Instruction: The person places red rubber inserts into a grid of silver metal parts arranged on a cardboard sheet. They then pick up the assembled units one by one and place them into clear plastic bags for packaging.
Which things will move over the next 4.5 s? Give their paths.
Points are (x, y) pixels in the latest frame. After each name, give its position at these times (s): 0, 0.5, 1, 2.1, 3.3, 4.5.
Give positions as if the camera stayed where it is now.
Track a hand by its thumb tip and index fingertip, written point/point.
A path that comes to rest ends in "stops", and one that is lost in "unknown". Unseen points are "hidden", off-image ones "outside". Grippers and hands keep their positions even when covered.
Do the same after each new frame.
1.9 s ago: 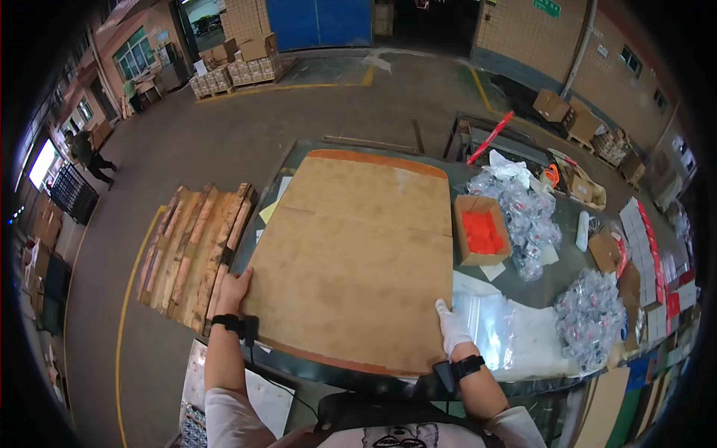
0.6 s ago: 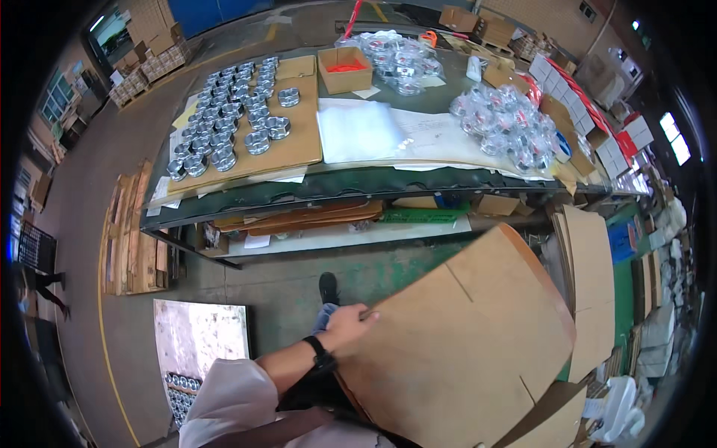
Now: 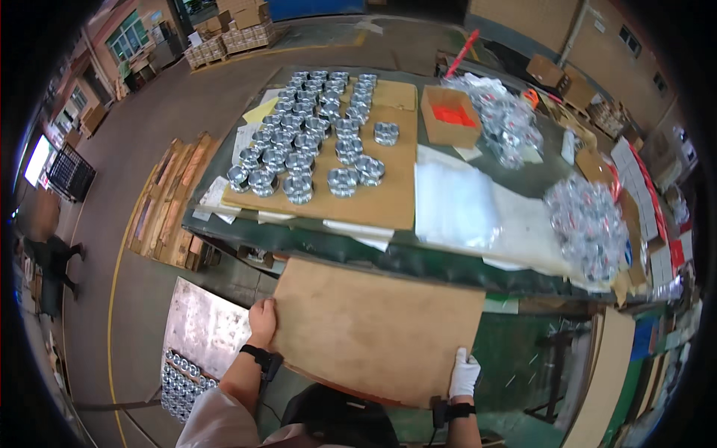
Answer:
large brown cardboard sheet: (375, 330) (356, 308) hidden hidden hidden hidden
bunch of red packets: hidden hidden hidden (450, 145) (456, 129) (466, 122)
left hand: (270, 299)/(272, 304) (260, 292)/(282, 293) (302, 323)/(305, 321) (322, 319)/(315, 323) (449, 122)/(454, 125) (453, 102)/(466, 110)
right hand: (462, 350)/(457, 356) (434, 317)/(433, 319) (432, 318)/(428, 325) (457, 159)/(441, 134) (466, 134)/(464, 121) (465, 123)/(467, 120)

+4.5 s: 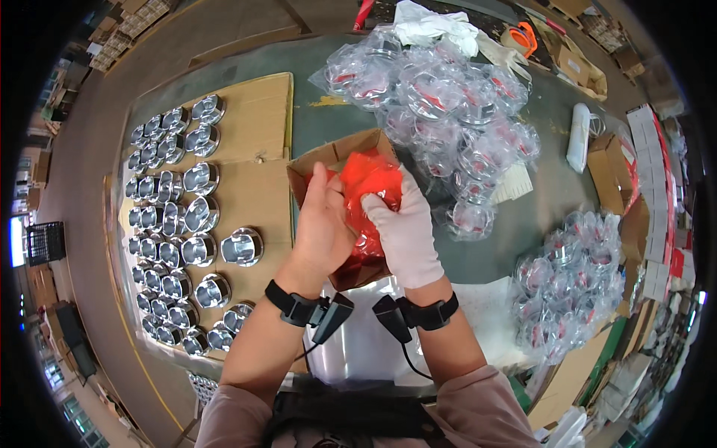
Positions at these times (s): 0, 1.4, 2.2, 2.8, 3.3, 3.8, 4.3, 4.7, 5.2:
bunch of red packets: (370, 196) (211, 376) (198, 363) (186, 335) (183, 320) (192, 305) (188, 300) (166, 279) (186, 288)
small red packet: hidden (242, 369) (222, 338) stops
small red packet: hidden hidden (220, 356) (228, 318) stops
small red packet: hidden hidden hidden (208, 332) (203, 291) stops
small red packet: hidden hidden hidden hidden (203, 298) (229, 261) (214, 246) stops
small red packet: hidden hidden hidden hidden hidden hidden (199, 297) (190, 248) (185, 245)
left hand: (334, 160)/(372, 157) (212, 377)/(221, 367) (202, 368)/(209, 355) (191, 340)/(194, 326) (186, 325)/(191, 311) (199, 314)/(204, 303) (195, 304)/(196, 294) (162, 280)/(175, 269) (183, 286)/(194, 279)
right hand: (369, 197)/(380, 168) (233, 372)/(240, 365) (223, 361)/(228, 358) (206, 338)/(213, 330) (215, 320)/(215, 304) (243, 268)/(237, 261) (203, 299)/(201, 288) (204, 251)/(188, 241) (197, 199)/(189, 196)

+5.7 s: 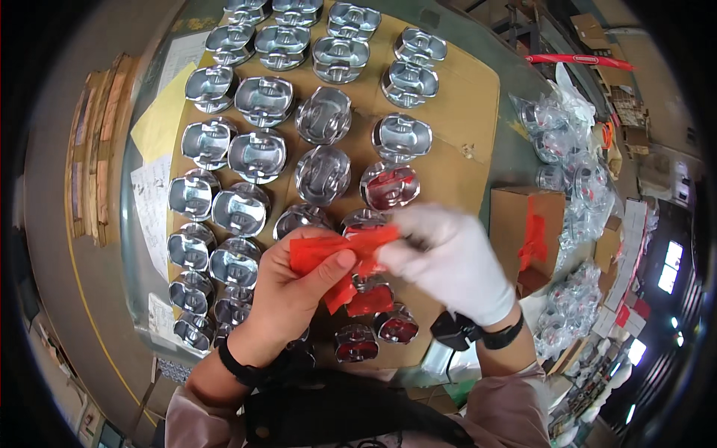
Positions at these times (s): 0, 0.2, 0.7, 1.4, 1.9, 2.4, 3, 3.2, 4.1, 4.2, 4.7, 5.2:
bunch of red packets: (330, 261) (306, 252) (321, 236) (318, 191) (305, 185) (290, 189) (302, 213) (310, 212) (302, 243) (311, 257) (286, 300) (263, 333)
small red packet: (376, 237) (420, 132) (407, 130) stops
small red packet: hidden hidden (362, 214) (410, 82) stops
small red packet: hidden hidden hidden (356, 185) (415, 41) (419, 41) stops
small red packet: hidden hidden hidden hidden hidden hidden hidden hidden (341, 243) (361, 256) (320, 172) (324, 171)
left hand: (344, 255)/(345, 242) (326, 246)/(326, 234) (339, 228)/(347, 219) (328, 178)/(329, 171) (299, 172)/(314, 160) (282, 168)/(300, 166) (317, 202)/(320, 195) (314, 209)/(324, 187) (322, 257)/(328, 236) (333, 267)/(331, 260) (297, 311)/(308, 292) (267, 340)/(276, 328)
right hand: (388, 244)/(388, 220) (433, 131)/(439, 126) (366, 231)/(369, 204) (362, 201)/(363, 176) (419, 48)/(430, 37) (376, 6)/(380, 2) (362, 73)/(362, 66) (359, 54)/(360, 48) (335, 222)/(331, 193) (344, 262)/(337, 233) (339, 190)/(313, 166) (324, 226)/(328, 217)

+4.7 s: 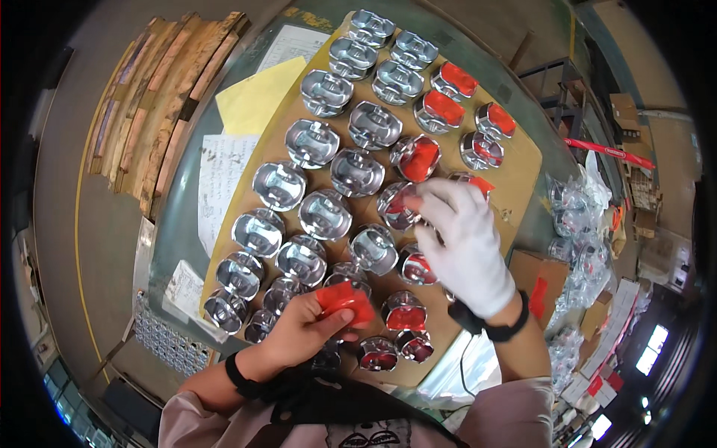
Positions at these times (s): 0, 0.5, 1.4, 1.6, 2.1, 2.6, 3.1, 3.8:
small open cardboard box: (538, 287) (538, 287) (531, 292) (523, 275) (518, 278) (529, 297) stops
bunch of red packets: (344, 302) (305, 328) hidden hidden hidden hidden hidden hidden
bunch of red packets: hidden hidden hidden hidden (510, 281) (542, 291) (444, 387) (298, 405)
small red packet: hidden hidden (340, 277) (348, 291) stops
left hand: (355, 314)/(364, 299) (310, 335)/(319, 325) (329, 280)/(340, 279) (329, 293)/(355, 278) (323, 398)/(323, 388) (459, 388)/(462, 373) (449, 397)/(456, 375) (304, 410)/(309, 404)
right hand: (426, 224)/(417, 201) (389, 247)/(395, 241) (554, 318)/(555, 310) (522, 301)/(538, 277) (503, 303)/(514, 269) (549, 298)/(565, 282) (440, 389)/(453, 378) (356, 394)/(356, 388)

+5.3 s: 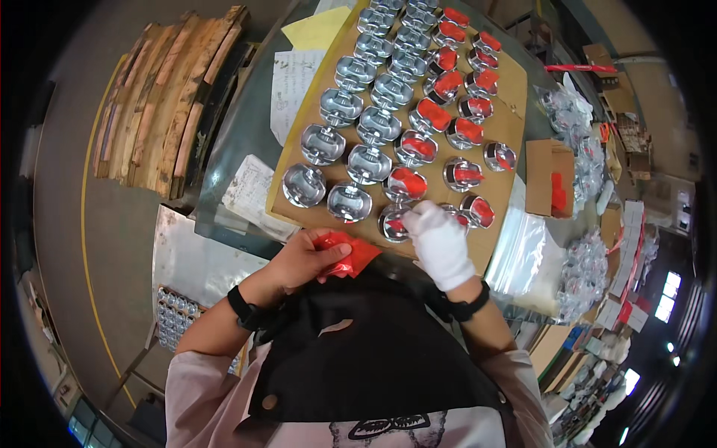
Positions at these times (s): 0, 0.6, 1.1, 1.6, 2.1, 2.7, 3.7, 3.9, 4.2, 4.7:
bunch of red packets: (346, 253) (356, 257) (353, 229) (351, 191) (349, 169) (288, 247) (483, 276) (547, 229) (559, 188) (560, 189)
left hand: (349, 247)/(351, 248) (367, 259)/(366, 254) (364, 229)/(368, 228) (361, 193)/(363, 191) (370, 170)/(364, 148) (302, 248)/(307, 232) (500, 269)/(493, 265) (562, 224)/(556, 221) (570, 188)/(565, 179) (572, 185)/(561, 173)
right hand: (414, 225)/(414, 222) (378, 258)/(383, 251) (384, 225)/(386, 225) (371, 193)/(371, 171) (358, 194)/(369, 164) (454, 230)/(454, 205) (552, 300)/(556, 288) (552, 314)/(557, 302) (547, 321)/(551, 314) (524, 261)/(523, 255)

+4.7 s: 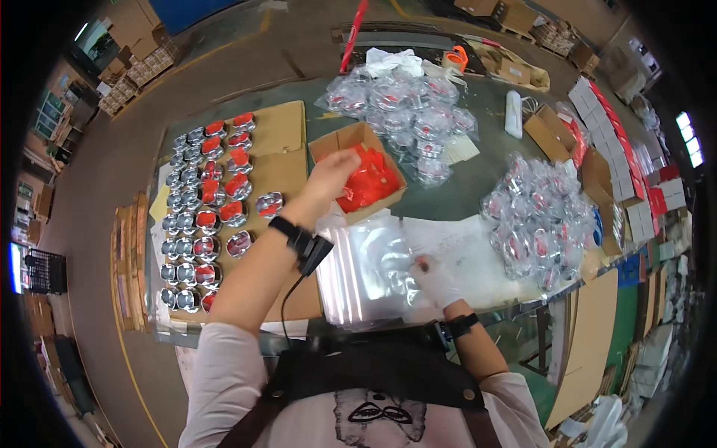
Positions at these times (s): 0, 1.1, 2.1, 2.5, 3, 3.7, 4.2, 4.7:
silver metal piston: hidden (262, 265) (254, 292) (270, 287) (323, 238) hidden hidden hidden
silver metal piston: (243, 287) (243, 287) (243, 287) (243, 287) (243, 287) (243, 287) (245, 288) (266, 261)
clear plastic bag: (392, 269) (191, 318) (263, 291) (279, 283) (329, 238) (396, 152) hidden hidden
clear plastic bag: hidden hidden hidden hidden hidden (381, 274) (209, 332) (280, 308)
small red packet: (242, 287) (242, 287) (242, 287) (242, 287) (242, 287) (242, 287) (242, 286) (277, 251)
left hand: (361, 159)/(359, 156) (189, 331)/(194, 328) (242, 283)/(253, 279) (284, 305)/(279, 296) (235, 281)/(242, 275) (377, 262)/(376, 260) (185, 341)/(186, 332) (278, 293)/(281, 289)
right hand: (412, 269)/(416, 261) (262, 272)/(268, 269) (274, 306)/(276, 282) (292, 300)/(287, 291) (342, 246)/(337, 229) (395, 250)/(400, 250) (249, 297)/(253, 296) (265, 274)/(272, 270)

